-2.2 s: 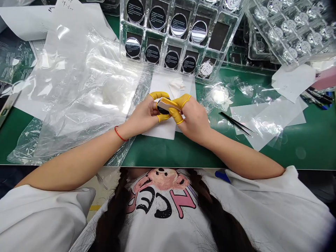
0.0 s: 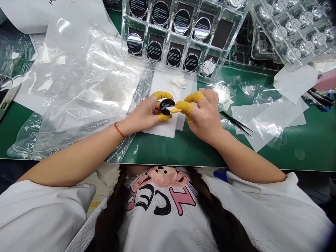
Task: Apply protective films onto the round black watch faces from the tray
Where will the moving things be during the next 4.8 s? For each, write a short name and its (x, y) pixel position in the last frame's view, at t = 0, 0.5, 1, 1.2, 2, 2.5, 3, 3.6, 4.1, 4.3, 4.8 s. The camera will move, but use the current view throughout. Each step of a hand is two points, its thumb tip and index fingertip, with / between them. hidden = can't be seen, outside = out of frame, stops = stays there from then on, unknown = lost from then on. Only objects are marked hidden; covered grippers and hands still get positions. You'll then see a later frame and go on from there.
round black watch face: (167, 106) (166, 106) (165, 102) (163, 101) (233, 18) (221, 34) stops
round black watch face: (236, 2) (236, 2) (236, 2) (236, 2) (236, 2) outside outside (203, 32) (170, 106) (168, 108) (166, 105)
small white and yellow scraper card: (173, 110) (170, 115) (171, 115) (188, 94) (205, 91) stops
left hand: (171, 119)/(171, 99) (172, 119)/(170, 98) (168, 118)/(167, 95) (170, 115)/(166, 93) (169, 111)/(166, 91) (168, 110)/(168, 96) (165, 101)/(166, 93) (165, 95)/(169, 94) (175, 120)/(171, 87) (175, 121)/(174, 91) (174, 117)/(171, 95)
right hand: (184, 107)/(172, 107) (180, 112)/(173, 113) (179, 112)/(171, 114) (195, 97)/(190, 91) (235, 21)/(234, 11) outside (243, 6)/outside (194, 47)/(196, 36) (171, 103)/(168, 94) (169, 106)/(166, 107) (169, 109)/(171, 110)

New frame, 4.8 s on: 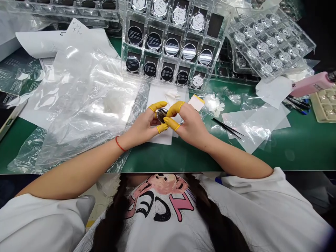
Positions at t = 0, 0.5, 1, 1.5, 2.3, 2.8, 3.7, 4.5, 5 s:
round black watch face: (163, 115) (162, 116) (159, 113) (158, 112) (157, 110) (152, 105) (131, 87) (136, 88) (128, 81)
small white wiping cloth: (173, 94) (173, 94) (169, 98) (159, 105) (166, 102) (160, 110) (182, 96) stops
left hand: (170, 126)/(167, 106) (169, 126)/(164, 108) (168, 124)/(161, 107) (166, 124)/(161, 106) (164, 122)/(159, 104) (165, 118)/(153, 99) (145, 92)/(131, 81) (149, 94)/(136, 84) (144, 90)/(122, 73)
right hand: (165, 118)/(167, 119) (210, 97)/(211, 96) (167, 100)/(162, 99) (163, 111)/(157, 109) (171, 103)/(159, 101) (165, 113)/(158, 113) (223, 89)/(222, 82) (254, 151)/(242, 148) (266, 122)/(261, 116)

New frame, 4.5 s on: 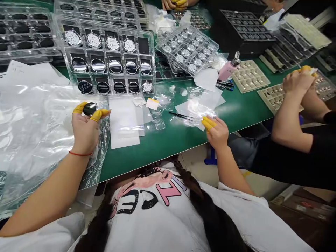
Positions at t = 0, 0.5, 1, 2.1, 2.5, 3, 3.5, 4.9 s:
round black watch face: (90, 109) (80, 106) hidden outside outside (92, 178) (87, 118) (116, 114)
clear sheet of printed protective films: hidden hidden hidden hidden (48, 205) (150, 135) (147, 140) (138, 141)
left hand: (105, 110)/(91, 105) (96, 109)/(73, 100) unknown
right hand: (204, 128)/(197, 128) (201, 105)/(199, 101) (116, 153)/(118, 151) (66, 164)/(70, 164) (69, 192)/(69, 192) (167, 111)/(170, 109) (160, 136)/(161, 132) (128, 96)/(135, 100)

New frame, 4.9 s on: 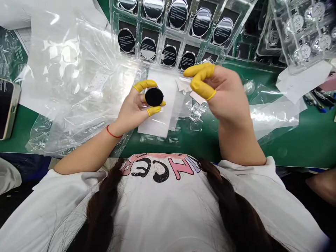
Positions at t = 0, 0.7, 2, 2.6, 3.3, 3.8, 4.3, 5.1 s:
round black watch face: (154, 97) (161, 106) stops
small white and yellow scraper card: (198, 97) (198, 97) (198, 97) (198, 97) (198, 97) (198, 97) (199, 92) (163, 98)
round clear film with white text: (180, 75) (161, 106) stops
left hand: (163, 112)/(154, 85) (166, 120)/(163, 96) (168, 119)/(164, 96) (167, 120)/(163, 96) (167, 119)/(164, 96) (167, 118)/(163, 96) (165, 117)/(164, 95) (166, 117)/(165, 98)
right hand: (185, 84)/(188, 89) (158, 100)/(163, 101) (159, 99)/(163, 101) (158, 99)/(165, 101) (158, 99)/(165, 101) (159, 97)/(164, 100) (199, 102)/(205, 93) (169, 101)/(167, 99)

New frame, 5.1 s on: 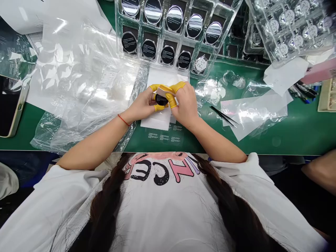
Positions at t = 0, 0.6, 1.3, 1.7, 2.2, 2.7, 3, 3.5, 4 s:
small white and yellow scraper card: (164, 92) (163, 107) (167, 106) (168, 110) (167, 110) (165, 104) (161, 107) (168, 93) (201, 92)
right hand: (170, 95)/(168, 93) (174, 104)/(164, 104) (179, 106)/(169, 104) (179, 110)/(170, 108) (178, 109)/(168, 109) (169, 108)/(168, 103) (168, 109)/(166, 109) (172, 97)/(169, 99) (202, 88)/(205, 85)

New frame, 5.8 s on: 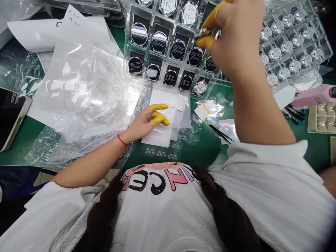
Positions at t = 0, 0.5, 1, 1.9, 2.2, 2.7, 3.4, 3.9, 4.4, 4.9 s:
round black watch face: hidden (167, 122) (163, 118) stops
small white wiping cloth: (178, 103) (178, 103) (178, 103) (178, 103) (178, 103) (175, 103) (161, 124) (159, 123) (172, 120) (166, 120)
left hand: (165, 116)/(167, 107) (170, 127)/(167, 105) (169, 130)/(165, 110) (166, 127)/(164, 108) (167, 127)/(160, 103) (169, 128)/(163, 106) (168, 128)/(165, 109) (166, 128)/(165, 109) (170, 127)/(165, 109) (169, 129)/(165, 109)

